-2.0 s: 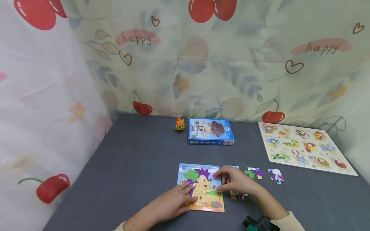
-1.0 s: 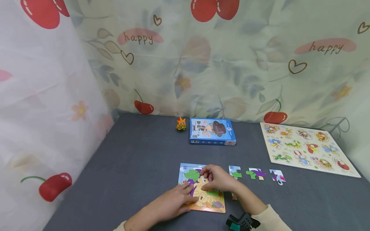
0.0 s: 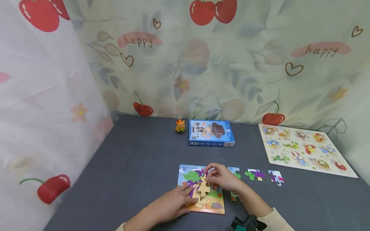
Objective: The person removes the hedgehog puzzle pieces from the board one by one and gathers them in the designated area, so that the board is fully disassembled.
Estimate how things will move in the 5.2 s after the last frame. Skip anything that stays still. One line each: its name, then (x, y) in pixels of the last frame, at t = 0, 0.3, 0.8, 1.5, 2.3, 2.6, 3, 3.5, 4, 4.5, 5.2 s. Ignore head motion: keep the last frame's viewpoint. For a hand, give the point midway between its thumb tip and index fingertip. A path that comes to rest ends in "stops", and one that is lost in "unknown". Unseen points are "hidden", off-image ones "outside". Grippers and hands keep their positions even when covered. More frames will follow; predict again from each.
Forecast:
cream hedgehog torso puzzle piece: (204, 188) (213, 189) (232, 191) (253, 192) (262, 199) stops
right hand: (203, 174) (212, 174) (228, 175) (249, 176) (257, 184) (257, 184) (258, 186) (258, 188) (258, 188) (259, 189) (257, 185)

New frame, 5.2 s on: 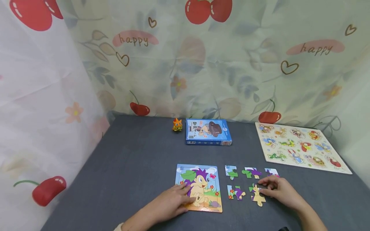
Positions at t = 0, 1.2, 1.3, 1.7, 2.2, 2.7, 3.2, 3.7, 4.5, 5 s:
hedgehog nose and flower puzzle piece: (212, 188) (212, 188) (212, 188) (210, 188) (210, 186) (211, 184) (217, 183) (233, 184) (260, 189) (275, 192)
left hand: (193, 202) (201, 201) (203, 200) stops
right hand: (254, 183) (208, 177) (207, 178) (207, 180) (210, 181) (211, 178) (218, 176) (233, 175) (258, 180) (271, 183)

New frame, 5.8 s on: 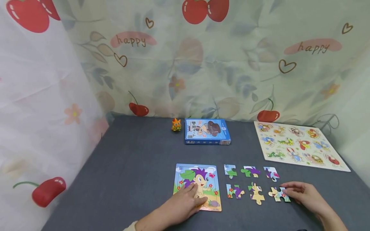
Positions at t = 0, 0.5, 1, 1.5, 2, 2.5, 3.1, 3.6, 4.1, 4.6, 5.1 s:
left hand: (204, 202) (204, 201) (204, 201) (203, 202) (193, 193) (184, 186) unknown
right hand: (278, 186) (277, 187) (278, 187) (277, 186) (268, 177) (245, 170) (212, 172) (191, 181) (184, 187) stops

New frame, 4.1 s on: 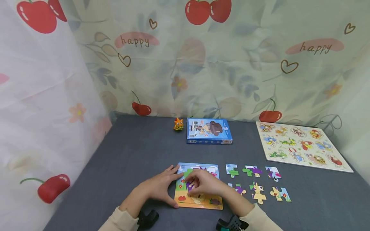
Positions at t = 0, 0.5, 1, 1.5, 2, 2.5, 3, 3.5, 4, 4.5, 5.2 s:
red apple corner puzzle piece: (184, 197) (184, 197) (184, 197) (184, 197) (187, 196) (203, 199) (221, 203) (232, 211) (239, 215) stops
right hand: (186, 186) (186, 188) (186, 185) (186, 183) (190, 183) (205, 186) (220, 189) (231, 197) (238, 202) (239, 205) (240, 206)

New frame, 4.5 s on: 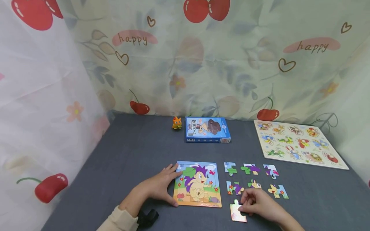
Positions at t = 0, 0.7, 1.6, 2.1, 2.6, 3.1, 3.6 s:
right hand: (238, 203) (238, 204) (229, 193) (210, 187) (198, 190) stops

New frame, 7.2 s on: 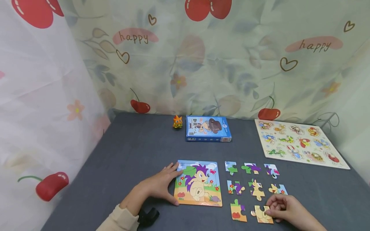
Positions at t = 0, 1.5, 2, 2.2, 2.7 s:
right hand: (263, 205) (245, 182) (216, 176) (211, 178) (210, 184)

